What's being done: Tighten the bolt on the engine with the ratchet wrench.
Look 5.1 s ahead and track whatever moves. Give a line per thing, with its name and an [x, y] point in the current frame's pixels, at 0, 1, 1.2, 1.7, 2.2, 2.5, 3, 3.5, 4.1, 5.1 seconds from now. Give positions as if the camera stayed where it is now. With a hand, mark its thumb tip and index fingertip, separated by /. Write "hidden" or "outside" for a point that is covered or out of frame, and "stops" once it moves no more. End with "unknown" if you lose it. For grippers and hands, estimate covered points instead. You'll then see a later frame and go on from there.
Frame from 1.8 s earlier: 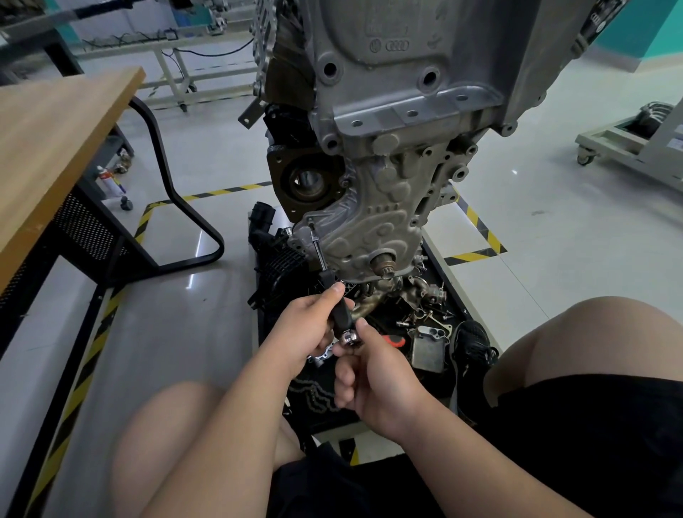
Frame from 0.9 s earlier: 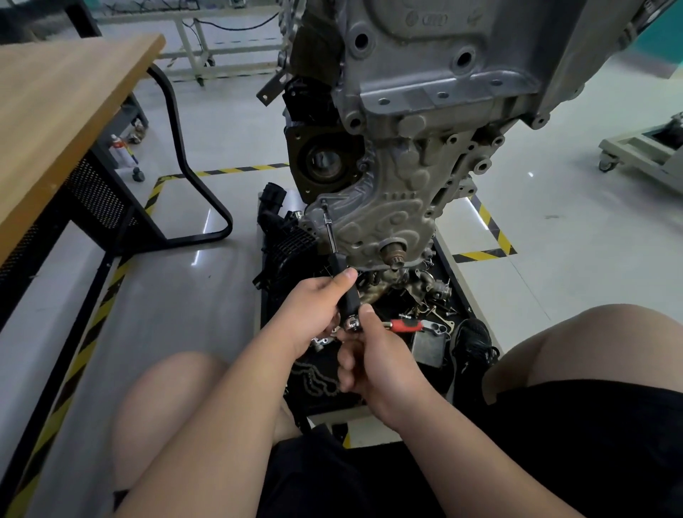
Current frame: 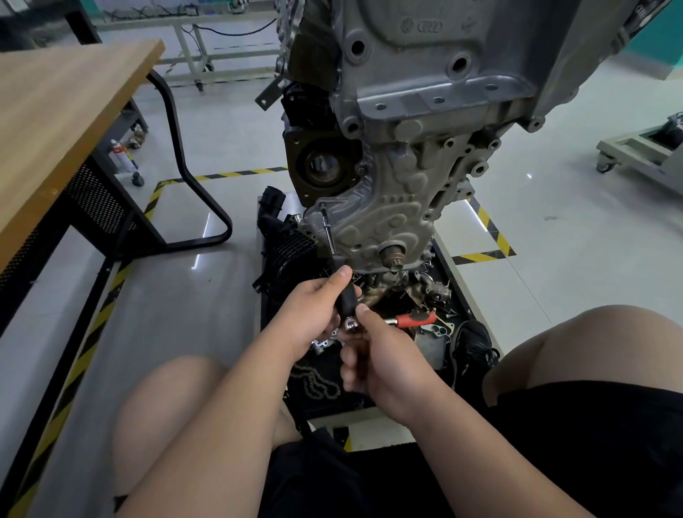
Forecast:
right hand: [353, 306]/[332, 339] [353, 310]/[344, 358] [341, 318]/[364, 348] [341, 317]/[359, 355] [358, 304]/[339, 331] [358, 303]/[337, 329] [336, 318]/[360, 348] [343, 311]/[352, 357] [351, 309]/[328, 341] [343, 315]/[369, 357]

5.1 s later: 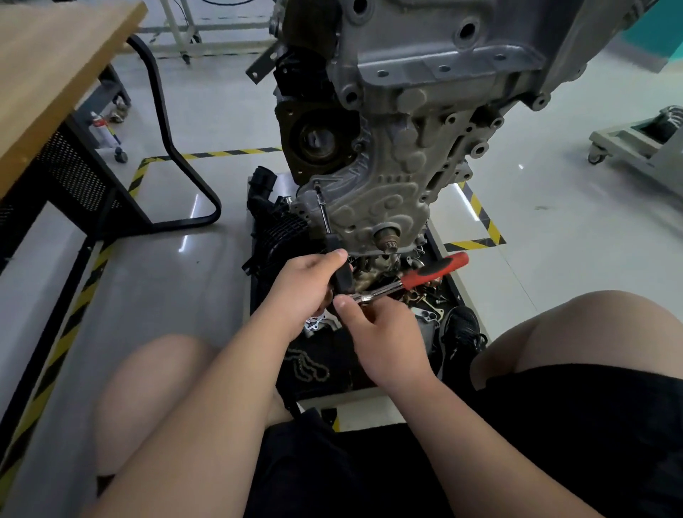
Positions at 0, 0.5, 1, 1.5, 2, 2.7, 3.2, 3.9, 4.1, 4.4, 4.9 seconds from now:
left hand: [345, 248]/[350, 271] [349, 244]/[349, 267] [342, 241]/[343, 275] [336, 243]/[343, 282] [332, 248]/[349, 284] [341, 241]/[356, 280] [333, 243]/[356, 271] [335, 251]/[352, 276] [335, 250]/[353, 275] [346, 250]/[358, 275] [345, 252]/[330, 292]
right hand: [338, 295]/[363, 338] [327, 299]/[374, 330] [351, 288]/[327, 320] [353, 287]/[347, 307] [352, 281]/[332, 318] [344, 281]/[354, 329] [352, 278]/[334, 314] [354, 276]/[335, 316] [354, 276]/[334, 318] [354, 279]/[327, 320] [339, 283]/[357, 316]

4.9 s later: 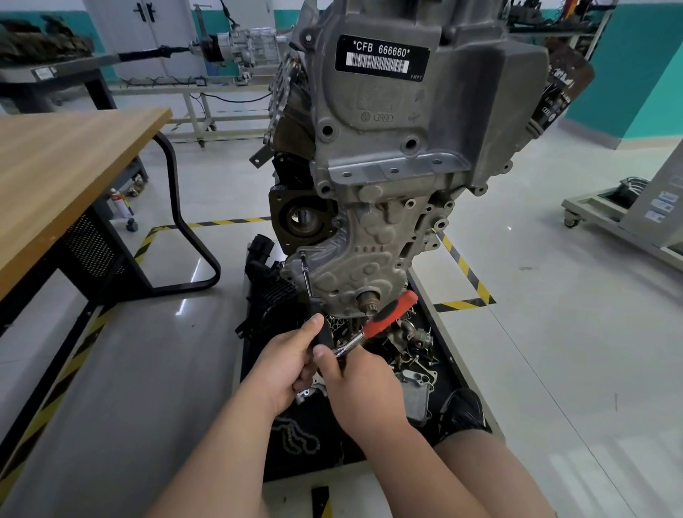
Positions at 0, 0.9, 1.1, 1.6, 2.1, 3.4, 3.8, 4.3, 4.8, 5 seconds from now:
right hand: [317, 345]/[336, 378] [331, 345]/[311, 372] [328, 345]/[307, 369] [331, 341]/[312, 377] [312, 351]/[340, 368] [331, 342]/[313, 370] [333, 341]/[314, 376] [326, 341]/[304, 379] [309, 350]/[340, 366] [314, 348]/[331, 371]

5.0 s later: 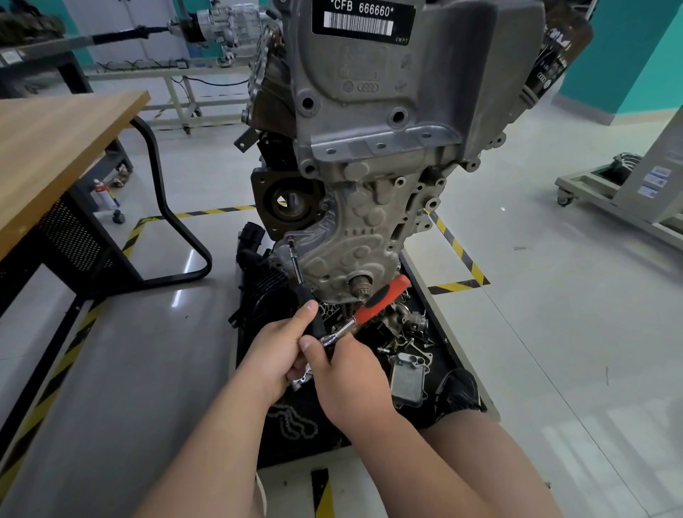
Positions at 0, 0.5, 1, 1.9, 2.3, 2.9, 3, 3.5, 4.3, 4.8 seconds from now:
left hand: [318, 302]/[298, 341] [310, 297]/[328, 319] [307, 297]/[325, 325] [317, 300]/[311, 336] [320, 303]/[308, 340] [314, 305]/[322, 338] [312, 308]/[313, 335] [317, 309]/[320, 330] [319, 311]/[297, 341] [311, 295]/[323, 327]
right hand: [303, 335]/[323, 358] [321, 323]/[298, 366] [319, 320]/[302, 354] [320, 320]/[304, 370] [302, 333]/[327, 364] [325, 317]/[305, 363] [323, 319]/[302, 360] [324, 321]/[300, 359] [301, 334]/[330, 356] [320, 324]/[294, 367]

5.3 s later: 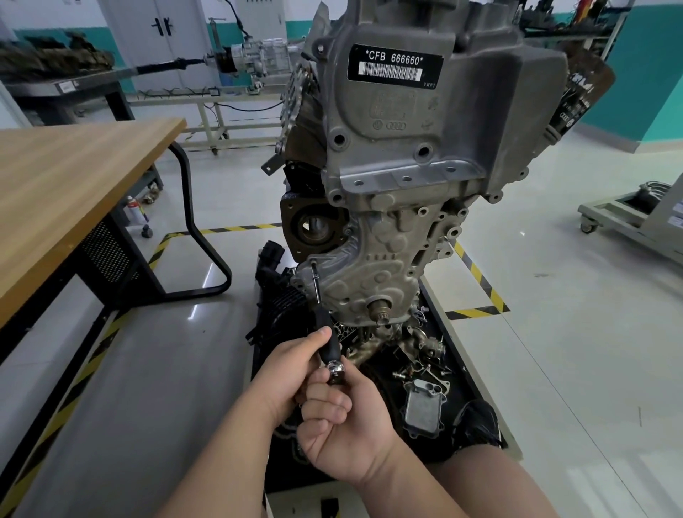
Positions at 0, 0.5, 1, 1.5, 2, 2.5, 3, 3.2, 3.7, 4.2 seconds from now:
left hand: [334, 327]/[340, 353] [335, 328]/[336, 355] [336, 331]/[325, 363] [338, 332]/[331, 362] [331, 324]/[345, 347] [327, 325]/[322, 360] [330, 329]/[315, 362] [332, 331]/[317, 363] [337, 328]/[322, 361] [329, 328]/[341, 350]
right hand: [335, 350]/[319, 379] [346, 345]/[325, 382] [331, 353]/[334, 396] [324, 362]/[339, 393] [335, 347]/[322, 386] [338, 346]/[322, 375] [338, 345]/[318, 389] [338, 349]/[316, 393] [332, 354]/[357, 336] [328, 364]/[305, 392]

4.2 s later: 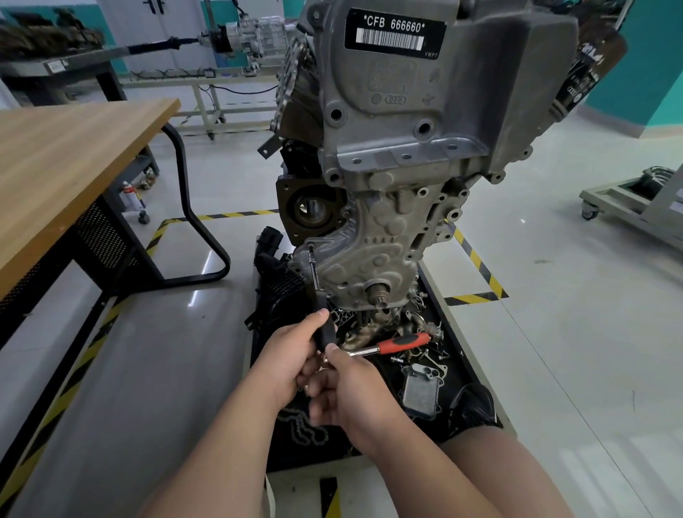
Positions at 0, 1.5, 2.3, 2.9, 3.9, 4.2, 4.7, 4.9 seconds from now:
left hand: [327, 311]/[338, 333] [339, 314]/[320, 347] [329, 305]/[345, 328] [323, 304]/[341, 328] [332, 308]/[314, 345] [333, 311]/[331, 332] [335, 312]/[331, 336] [333, 312]/[339, 330]
right hand: [325, 346]/[302, 374] [320, 340]/[337, 360] [334, 327]/[315, 367] [337, 324]/[319, 356] [337, 328]/[316, 369] [317, 339]/[343, 358] [318, 337]/[341, 354] [323, 335]/[333, 366]

